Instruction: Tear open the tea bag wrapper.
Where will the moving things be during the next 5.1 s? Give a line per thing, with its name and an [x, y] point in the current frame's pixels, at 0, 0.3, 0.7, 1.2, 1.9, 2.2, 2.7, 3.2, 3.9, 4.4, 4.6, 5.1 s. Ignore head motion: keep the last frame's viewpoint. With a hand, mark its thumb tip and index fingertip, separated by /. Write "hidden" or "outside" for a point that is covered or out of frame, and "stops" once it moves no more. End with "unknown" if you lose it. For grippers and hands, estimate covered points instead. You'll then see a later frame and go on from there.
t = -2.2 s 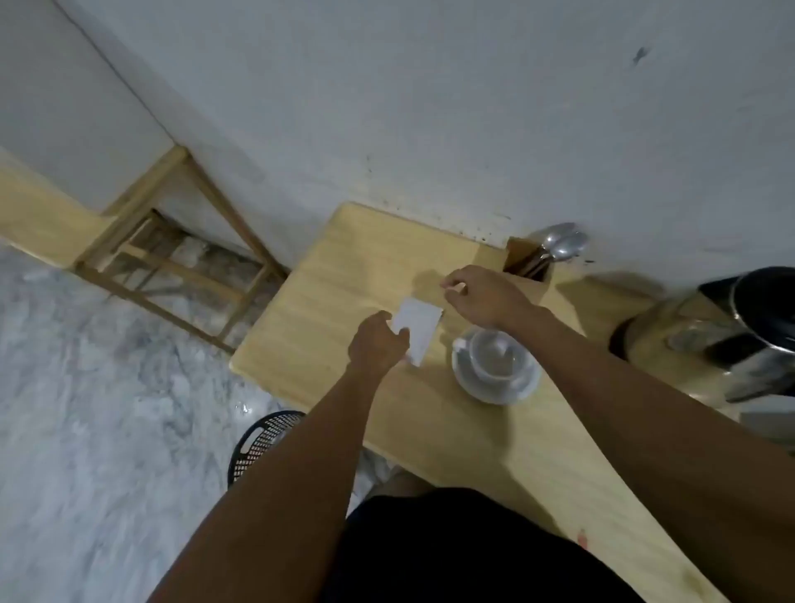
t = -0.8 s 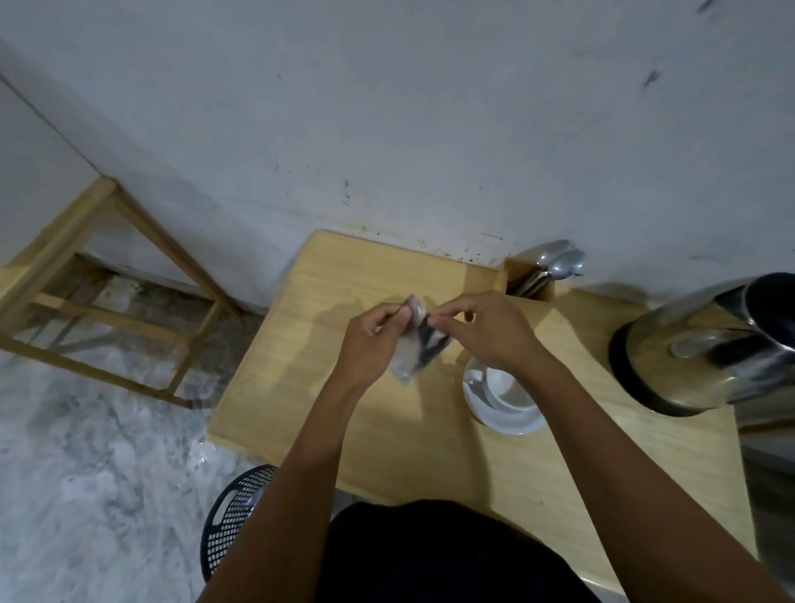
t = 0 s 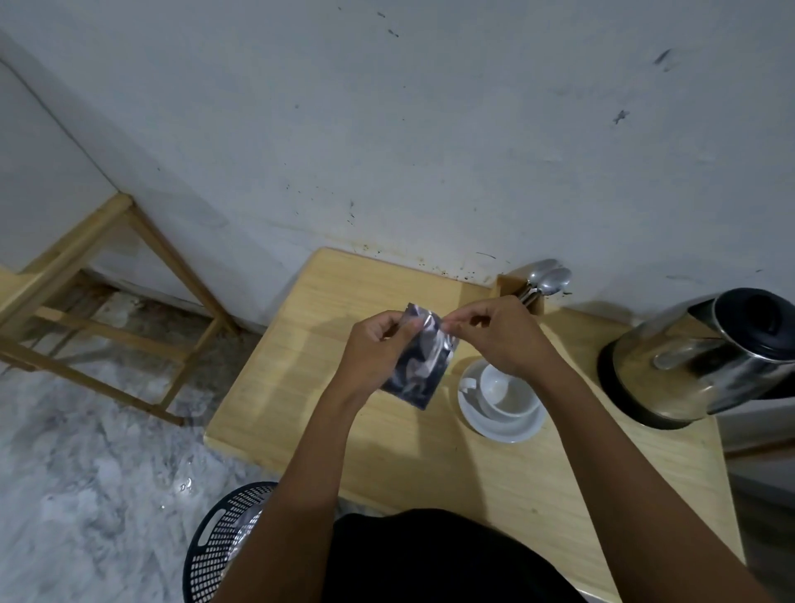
silver foil tea wrapper: [420, 357] [421, 354] [420, 354] [410, 341] [413, 337] [414, 334] [419, 338] [420, 336] [417, 329] [406, 327] [408, 327] [410, 333]
left hand: [419, 318]/[426, 327] [417, 317]/[426, 325] [424, 317]/[432, 324] [411, 299]/[423, 312] [410, 297]/[417, 316] [406, 288]/[417, 305] [412, 281]/[428, 296] [411, 285]/[427, 300] [412, 295]/[425, 312] [400, 283]/[416, 300] stops
right hand: [442, 322]/[441, 320] [443, 313]/[440, 314] [428, 306]/[423, 303] [419, 295]/[418, 298] [418, 297]/[417, 298] [416, 288]/[414, 291] [423, 286]/[421, 286] [424, 293]/[422, 294] [420, 303]/[422, 299] [425, 298]/[423, 299] [432, 300]/[431, 297] [463, 312]/[463, 309]

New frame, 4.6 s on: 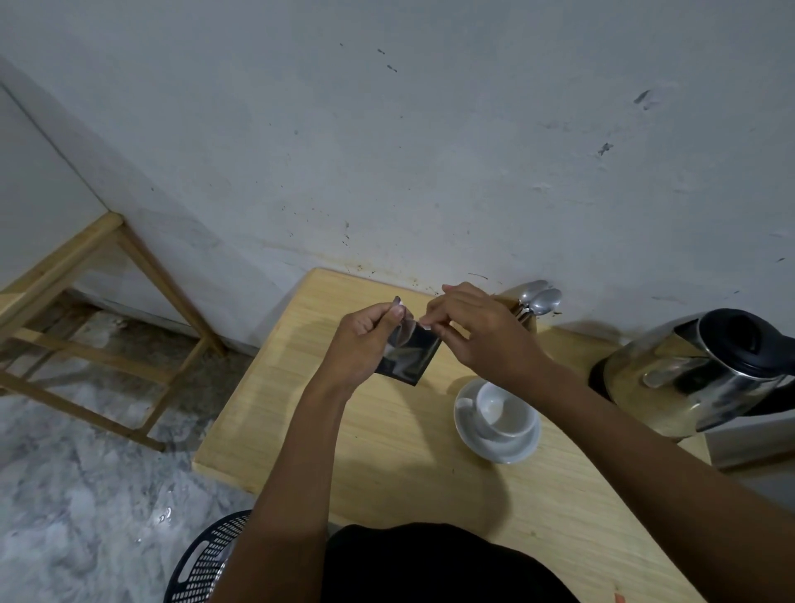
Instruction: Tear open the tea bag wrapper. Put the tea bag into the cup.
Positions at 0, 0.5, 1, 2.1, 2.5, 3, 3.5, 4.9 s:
silver foil tea wrapper: [407, 348] [409, 354] [430, 361] [387, 370] [371, 380] [410, 381] [496, 407] [522, 388]
narrow foil wrapper strip: hidden [447, 327] [460, 315] [429, 370] [410, 393] [412, 399] stops
left hand: [400, 305]/[414, 327] [398, 310]/[414, 324] [422, 338]/[425, 320] [384, 352]/[385, 347] [370, 358]/[370, 357] [408, 355]/[405, 358] [492, 389]/[471, 406] [467, 407]/[477, 401]
right hand: [430, 321]/[429, 318] [462, 333]/[462, 330] [476, 314]/[475, 311] [440, 346]/[447, 340] [411, 362]/[412, 363] [433, 381]/[425, 384] [493, 451]/[522, 403] [551, 387]/[544, 379]

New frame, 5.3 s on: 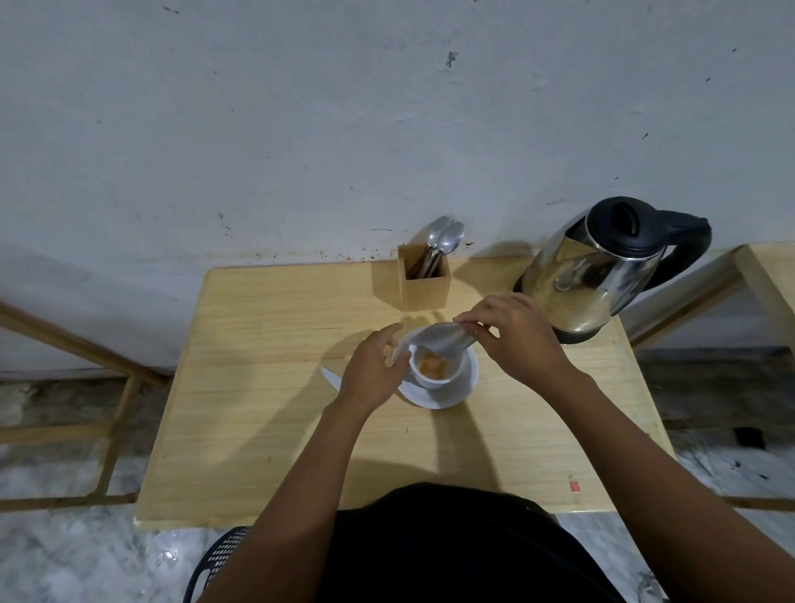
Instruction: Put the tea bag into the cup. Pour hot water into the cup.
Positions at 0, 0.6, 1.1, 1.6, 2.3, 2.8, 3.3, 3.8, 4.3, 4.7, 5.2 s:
silver foil tea wrapper: [443, 339] [443, 336] [444, 335] [446, 336] [444, 334] [444, 338] [419, 334] [394, 331] [352, 363] [359, 363] [351, 366]
left hand: [409, 349]/[404, 325] [414, 345]/[414, 343] [414, 346]/[414, 343] [417, 346]/[415, 345] [415, 346]/[416, 344] [412, 340]/[412, 336] [411, 335]/[412, 348] [394, 347]/[396, 349] [345, 377]/[331, 368] [363, 379]/[355, 364] [402, 359]/[398, 354]
right hand: [468, 323]/[458, 321] [470, 328]/[468, 324] [469, 328]/[473, 326] [473, 321]/[475, 323] [469, 318]/[472, 323] [472, 333]/[475, 333] [453, 364]/[447, 352] [410, 329]/[410, 339] [431, 351]/[446, 323] [419, 373]/[441, 325] [464, 344]/[459, 331]

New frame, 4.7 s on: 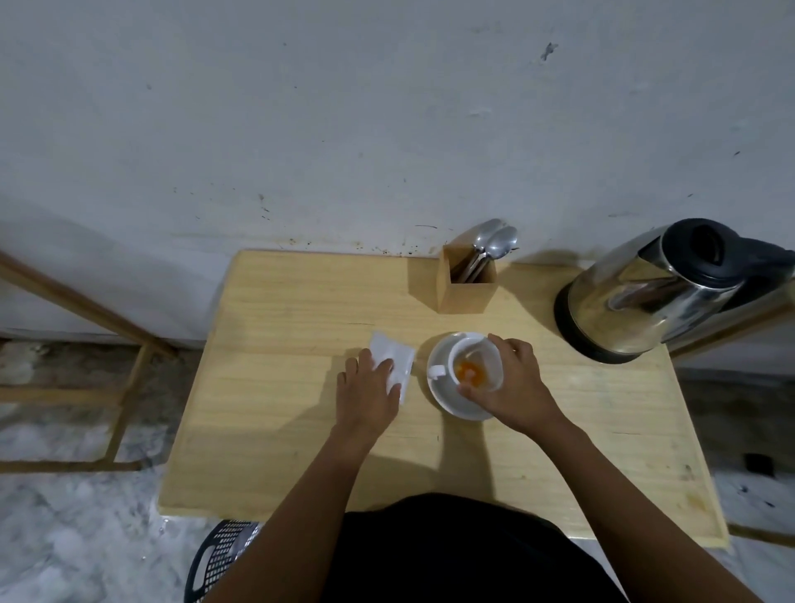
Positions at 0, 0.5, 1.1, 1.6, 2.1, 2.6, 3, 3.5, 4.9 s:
steel electric kettle with black lid: [653, 291] [653, 291] [653, 291] [637, 292] [633, 291] [636, 290] [647, 267] [637, 314] [609, 311]
left hand: [396, 381]/[387, 363] [444, 367]/[437, 359] [446, 364]/[450, 371] [448, 364]/[446, 366] [449, 369]/[448, 370] [450, 366]/[447, 368] [452, 367]/[451, 369] [453, 367]/[455, 361] [452, 365]/[445, 352]
right hand: [460, 383]/[485, 334] [513, 359]/[508, 345] [714, 319]/[717, 301] [772, 248]/[755, 241] [754, 230]/[752, 280] [763, 234]/[786, 279] [793, 204]/outside [696, 229]/[754, 253] [547, 310]/[567, 275]

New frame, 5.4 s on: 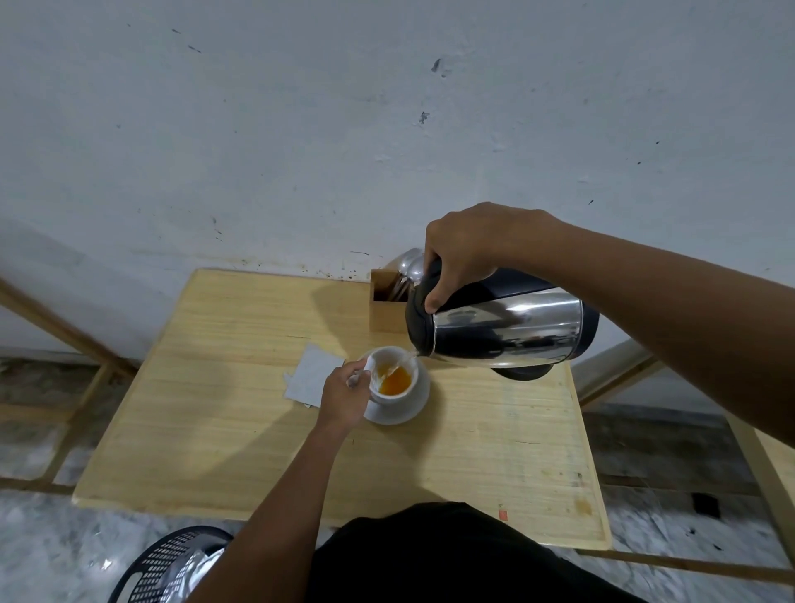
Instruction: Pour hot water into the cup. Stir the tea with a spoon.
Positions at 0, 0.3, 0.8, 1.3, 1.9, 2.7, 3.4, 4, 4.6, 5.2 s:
steel electric kettle with black lid: [501, 320] [499, 318] [491, 318] [497, 311] [500, 301] [498, 310] [547, 305] [541, 308] [535, 314] [545, 314]
right hand: [420, 307]/[434, 272] [425, 312]/[435, 274] [424, 316]/[432, 280] [422, 311]/[428, 272] [419, 302]/[428, 261] [447, 294]/[451, 267] [633, 238]/[646, 286] [627, 263]/[633, 303] [628, 265]/[615, 294] [495, 298]/[486, 291]

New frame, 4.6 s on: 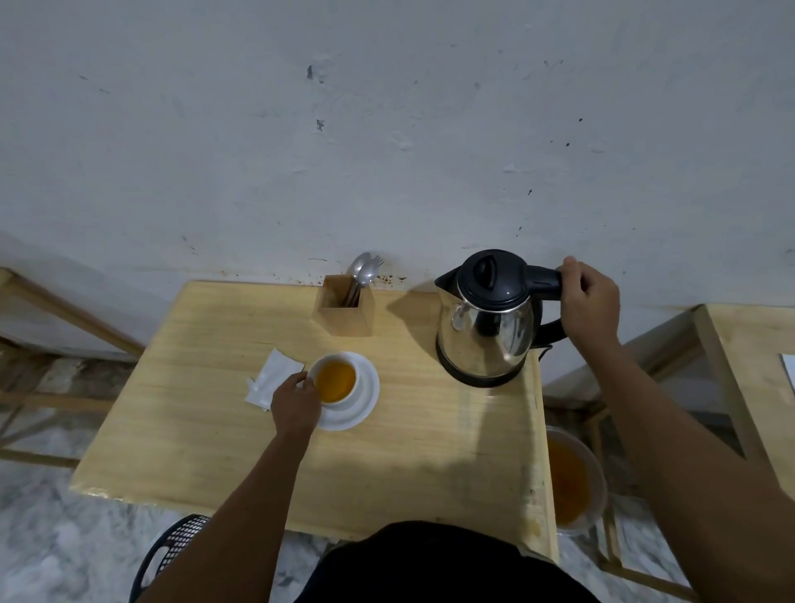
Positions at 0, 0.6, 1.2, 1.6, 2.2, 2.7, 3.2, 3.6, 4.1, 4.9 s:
metal spoon: hidden hidden [357, 279] [356, 281] [348, 274] [364, 362] [356, 381] [343, 392] [330, 384] [319, 377]
right hand: [568, 261]/[556, 294] [401, 306]/[394, 299] [346, 278]/[365, 287] [353, 281]/[362, 288] [338, 267]/[344, 272] [370, 364]/[363, 367] [365, 386]/[364, 385] [356, 389]/[360, 387] [339, 369]/[345, 364] [324, 368]/[334, 362]

